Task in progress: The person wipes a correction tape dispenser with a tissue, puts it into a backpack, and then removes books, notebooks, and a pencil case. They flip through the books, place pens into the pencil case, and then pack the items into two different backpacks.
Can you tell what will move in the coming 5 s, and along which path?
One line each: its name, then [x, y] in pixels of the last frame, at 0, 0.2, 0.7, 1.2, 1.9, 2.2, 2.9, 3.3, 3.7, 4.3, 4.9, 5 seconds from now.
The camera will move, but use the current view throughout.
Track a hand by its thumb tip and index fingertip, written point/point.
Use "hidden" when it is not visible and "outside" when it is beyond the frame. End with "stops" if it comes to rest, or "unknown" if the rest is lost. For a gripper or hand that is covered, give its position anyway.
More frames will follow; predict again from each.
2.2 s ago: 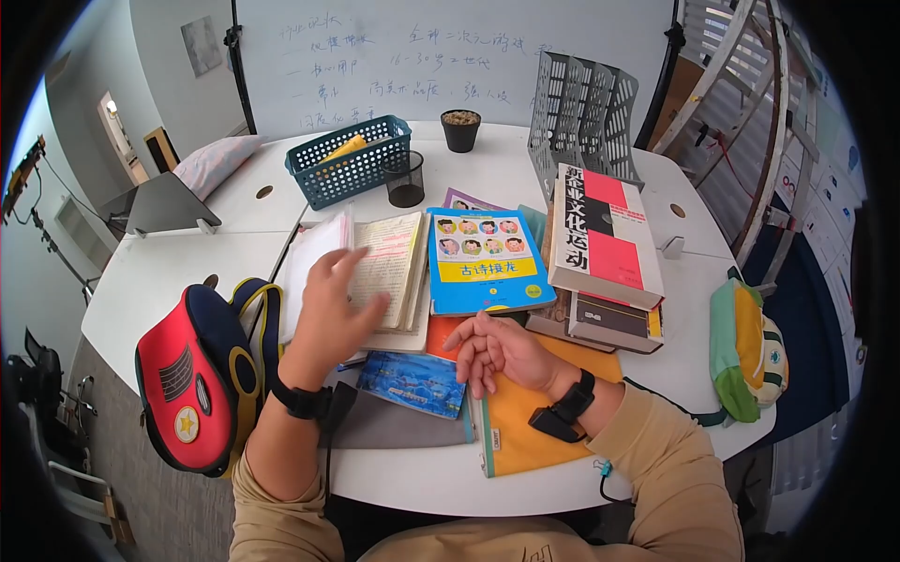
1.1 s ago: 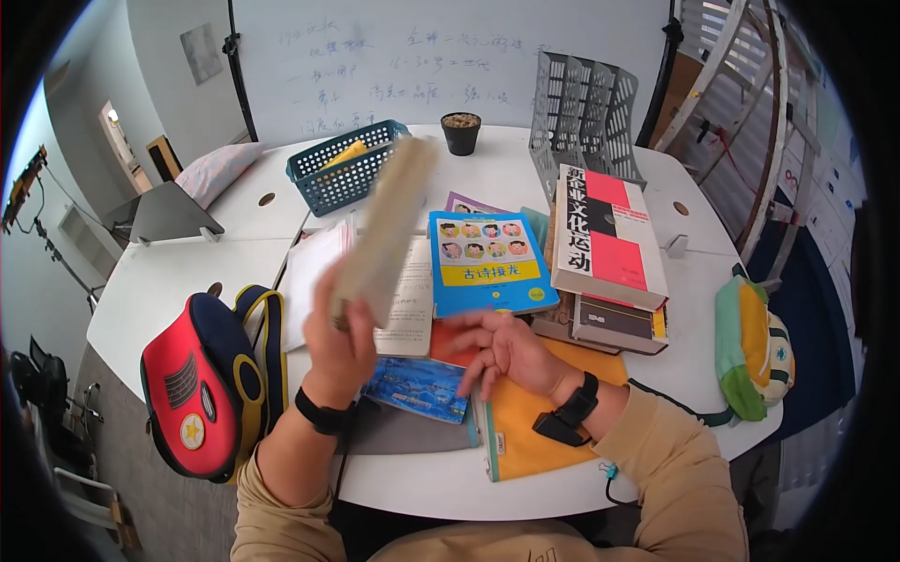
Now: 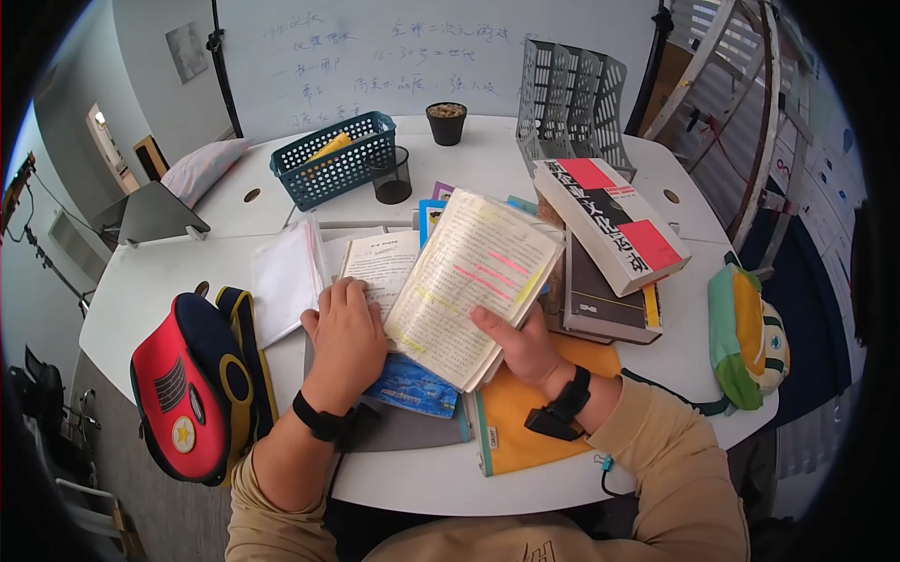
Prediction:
coverless book with highlighted text: [472, 287] [473, 288] [464, 295] [461, 296] [451, 307] [449, 306] [453, 285] [477, 287] [504, 306] [439, 200] [434, 272] [442, 283]
coverless book with chapter heading: [381, 273] [381, 273] [377, 277] [373, 271] [375, 252] [375, 289] [343, 246] [350, 250] [445, 289] [440, 277] [426, 319] [431, 324]
left hand: [376, 310]/[361, 290] [375, 311]/[357, 288] [375, 315]/[346, 287] [360, 294]/[340, 276] [408, 307]/[382, 267] [424, 326]/[404, 283] [313, 247]/[319, 240] [328, 254]/[338, 245] [398, 284]/[409, 271] [392, 293]/[359, 231] [427, 330]/[412, 278] [427, 337]/[420, 293]
right hand: [474, 313]/[467, 283] [473, 312]/[466, 287] [468, 315]/[458, 291] [465, 319]/[454, 293] [458, 333]/[448, 299] [463, 330]/[448, 305] [482, 300]/[472, 272] [484, 299]/[474, 272] [497, 319]/[487, 265] [462, 333]/[470, 275] [447, 351]/[443, 302] [447, 353]/[443, 307]

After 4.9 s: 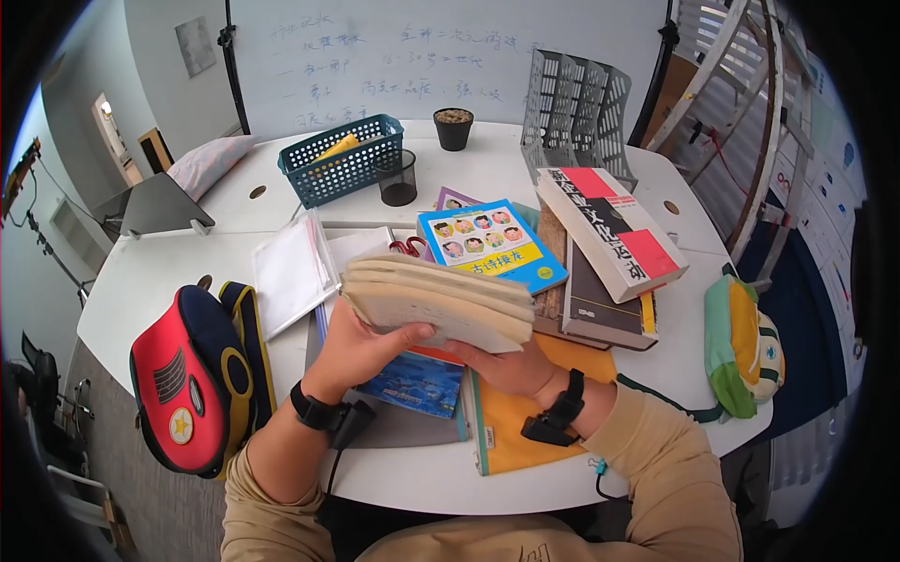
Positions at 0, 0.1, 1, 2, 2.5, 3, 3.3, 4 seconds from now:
coverless book with chapter heading: [439, 309] [445, 315] [437, 262] [474, 234] [483, 232] [464, 252] [442, 261] [438, 293]
translucent document pouch: [295, 271] [295, 271] [295, 271] [367, 179] [397, 185] [383, 235] [540, 214] [434, 221]
left hand: [430, 328]/[417, 278] [430, 336]/[424, 293] [338, 280]/[292, 247] [339, 253]/[342, 240] [347, 266]/[381, 245] [386, 327]/[402, 268] [422, 331]/[416, 276] [410, 326]/[403, 273]
right hand: [448, 350]/[446, 302] [448, 352]/[446, 307] [468, 315]/[465, 286] [495, 297]/[487, 274] [499, 295]/[490, 272] [485, 314]/[483, 282] [469, 327]/[470, 288] [462, 327]/[489, 265]

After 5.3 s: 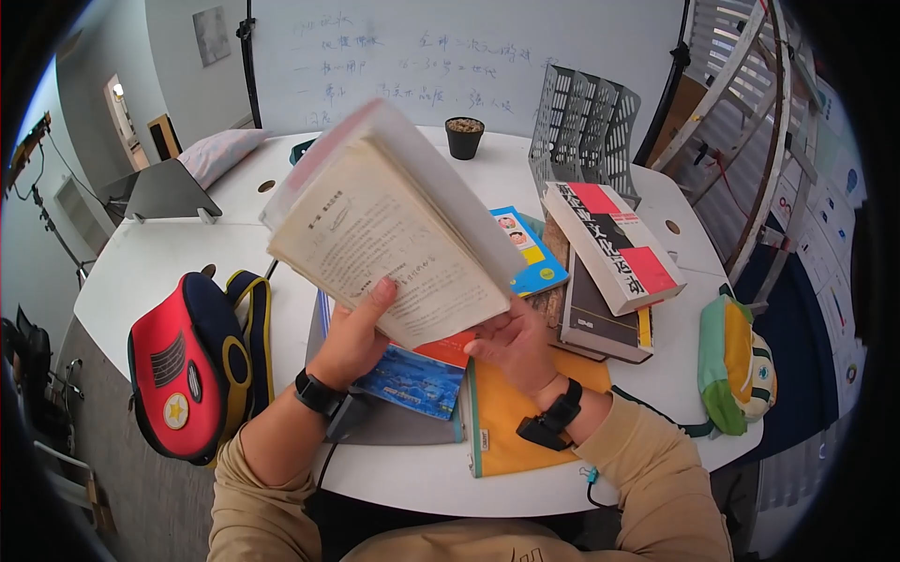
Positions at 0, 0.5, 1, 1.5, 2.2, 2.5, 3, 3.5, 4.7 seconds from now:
coverless book with chapter heading: [385, 244] [420, 270] [424, 271] [438, 265] [343, 376] [263, 427] [213, 391] [207, 403] hidden
translucent document pouch: [429, 176] [459, 191] [460, 196] [470, 195] [242, 349] [276, 486] [228, 364] [217, 367] hidden
red and navy backpack: [195, 365] [195, 365] [195, 365] [195, 365] [200, 379] [192, 381] [205, 396] [203, 394] [192, 399]
left hand: [387, 281]/[399, 254] [432, 318]/[435, 284] [433, 304]/[437, 278] [309, 401]/[236, 321] [120, 380]/[119, 377] [117, 347]/[119, 338] [144, 339]/[146, 326] [121, 329]/[124, 318] [233, 440]/[204, 393]
right hand: [462, 350]/[474, 287] [467, 336]/[459, 308] [472, 331]/[466, 304] [486, 313]/[477, 291] [424, 395]/[402, 358] [320, 433]/[310, 395] [197, 382]/[200, 374] [208, 420]/[212, 423] [245, 393]/[237, 382]

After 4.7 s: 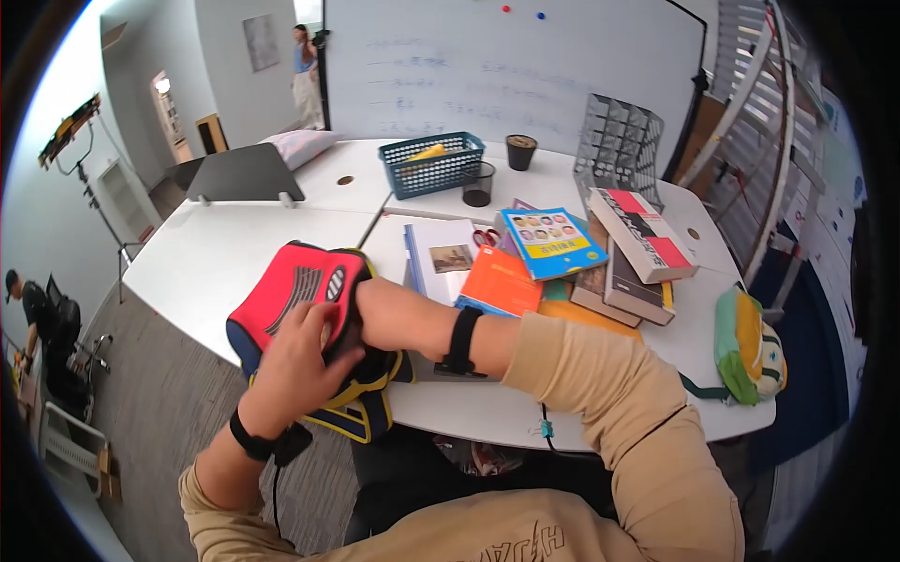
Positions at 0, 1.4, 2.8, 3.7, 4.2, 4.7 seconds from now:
red and navy backpack: [309, 323] [322, 288] stops
blue cartoon poetry book: [551, 242] [571, 236] [530, 250] [570, 215] stops
purple cartoon poetry book: hidden [615, 196] [615, 196] hidden hidden [591, 172]
left hand: [352, 354]/[335, 309] [531, 287]/[518, 271] [471, 232]/[484, 225] [511, 224]/[518, 219] [515, 226]/[523, 220] [479, 205]/[481, 188]
right hand: [364, 319]/[353, 313] [555, 270]/[544, 286] [564, 282]/[557, 265] [578, 266]/[570, 255] stops

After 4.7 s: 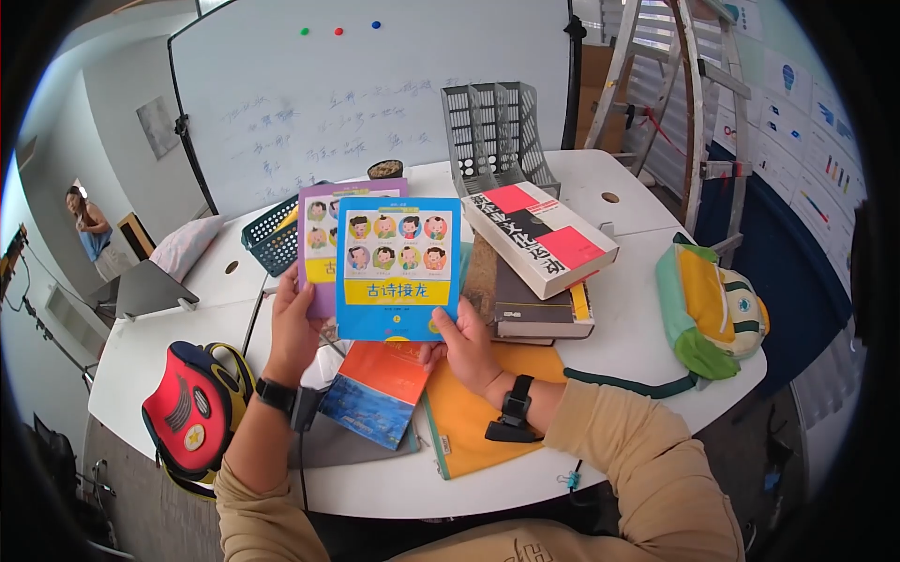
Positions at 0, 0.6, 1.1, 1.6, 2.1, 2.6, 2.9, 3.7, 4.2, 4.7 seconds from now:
blue cartoon poetry book: [398, 270] [355, 295] [362, 354] [348, 350] stops
purple cartoon poetry book: [321, 250] [307, 230] hidden hidden hidden hidden hidden hidden hidden hidden
translucent teal pencil case: [455, 265] [455, 265] [455, 265] [450, 280] [430, 236] [426, 292] [439, 292] [427, 296] [414, 302] [420, 293]
left hand: [311, 282]/[313, 258] [331, 335]/[317, 298] [326, 349]/[315, 331] [443, 307]/[415, 292] [406, 242]/[428, 256] [400, 317]/[406, 288] [421, 306]/[417, 276] [418, 289]/[438, 289] [407, 289]/[429, 299] [405, 281]/[412, 297]
right hand: [436, 309]/[428, 304] [415, 326]/[418, 299] [414, 331]/[425, 367] [419, 345]/[433, 367] [426, 329]/[428, 357] [442, 305]/[422, 306] [440, 309]/[433, 298] [424, 320]/[443, 287] [413, 306]/[427, 297] [425, 295]/[433, 292]

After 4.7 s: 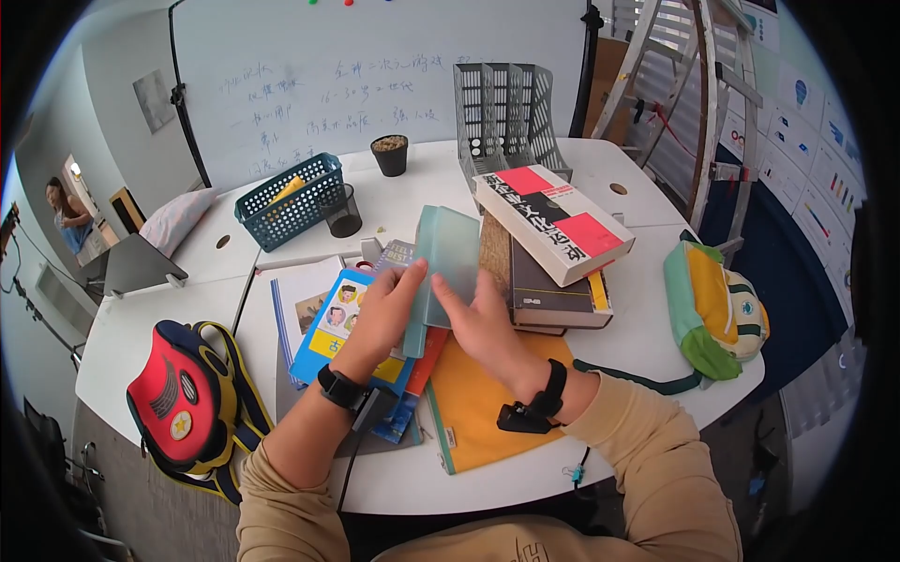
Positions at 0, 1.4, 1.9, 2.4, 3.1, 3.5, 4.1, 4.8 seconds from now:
blue cartoon poetry book: [345, 330] [345, 330] [345, 330] [352, 331] [408, 279] [417, 270] [416, 271] [427, 260]
purple cartoon poetry book: hidden hidden hidden [319, 276] [406, 189] [357, 245] [360, 243] [372, 232]
translucent teal pencil case: [442, 274] [237, 316] [230, 329] stops
white book with sepia picture: [304, 303] [304, 303] [304, 303] [304, 303] [304, 303] [304, 303] [314, 310] [288, 314]
left hand: [415, 261]/[420, 278] [248, 303]/[223, 304] [310, 313]/[292, 312] [320, 319]/[309, 320] [313, 288]/[321, 285] [313, 332]/[279, 327] [304, 317]/[269, 315] [267, 301]/[243, 288]
right hand: [438, 277]/[444, 273] [460, 284]/[452, 275] [446, 300]/[442, 288] [439, 311]/[435, 301] [441, 296]/[439, 279] [454, 282]/[449, 269] [455, 280]/[450, 266] [463, 276]/[462, 254]

